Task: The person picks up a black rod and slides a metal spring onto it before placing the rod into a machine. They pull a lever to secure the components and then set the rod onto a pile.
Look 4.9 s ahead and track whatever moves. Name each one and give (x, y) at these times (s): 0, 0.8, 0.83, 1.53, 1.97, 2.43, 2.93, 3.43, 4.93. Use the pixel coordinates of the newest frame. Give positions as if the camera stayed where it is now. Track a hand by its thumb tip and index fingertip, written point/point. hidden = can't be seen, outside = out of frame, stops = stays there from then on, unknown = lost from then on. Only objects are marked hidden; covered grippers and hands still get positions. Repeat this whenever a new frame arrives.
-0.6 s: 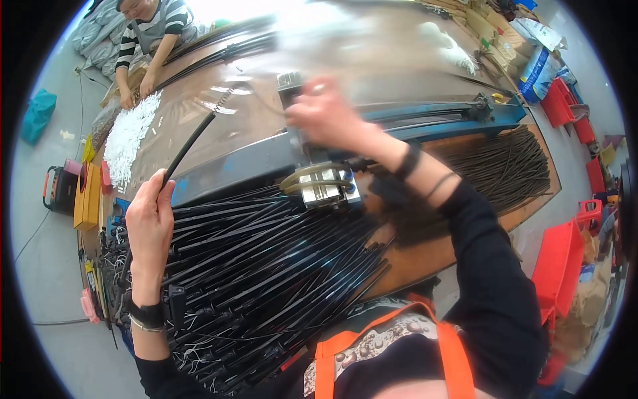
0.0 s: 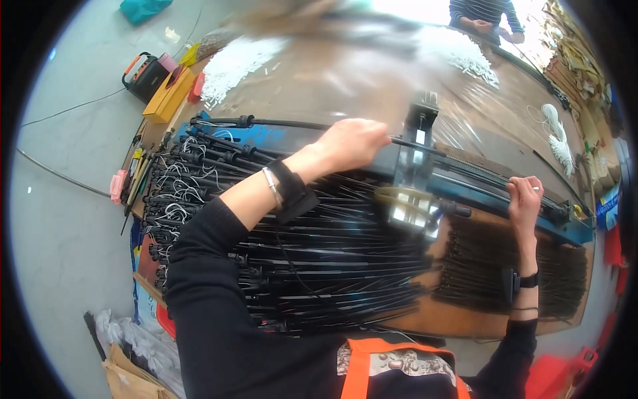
black rod with fittings: (304, 126) (298, 129) (297, 129) (297, 86) (313, 78) (330, 71) (348, 63) stops
black rod with fittings: hidden hidden hidden hidden (328, 310) (315, 305) (382, 278) (409, 267) (408, 146)
long metal spring: hidden hidden hidden hidden hidden hidden hidden (493, 285) (503, 244)
left hand: (385, 143)/(377, 138) (385, 143)/(375, 141) (384, 143)/(374, 141) (345, 114)/(350, 103) (380, 300)/(379, 295) (374, 298)/(390, 285) (393, 274)/(423, 265) (407, 263)/(440, 255) (433, 173)/(451, 168)
right hand: (511, 183)/(512, 183) (468, 221)/(472, 205) (465, 221)/(469, 206) (436, 306)/(441, 301) (418, 297)/(415, 286) (462, 257)/(452, 253) (466, 274)/(454, 266) (481, 278)/(478, 262) (502, 264)/(499, 253)

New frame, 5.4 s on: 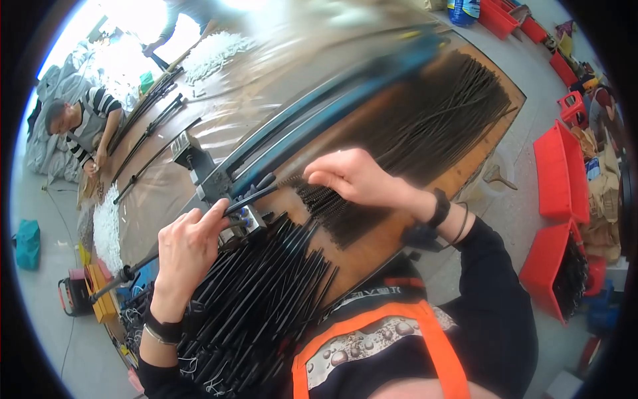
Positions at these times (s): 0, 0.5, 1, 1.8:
black rod with fittings: (177, 243) (193, 247) (185, 246) (194, 279)
long metal spring: (314, 175) (318, 165) (309, 196) (315, 207)
left hand: (221, 221)/(223, 202) (224, 242)/(223, 222) (223, 235)/(231, 218) (257, 257)/(260, 232)
right hand: (315, 175)/(312, 168) (320, 175)/(312, 166) (303, 196)/(303, 191) (327, 211)/(319, 202)

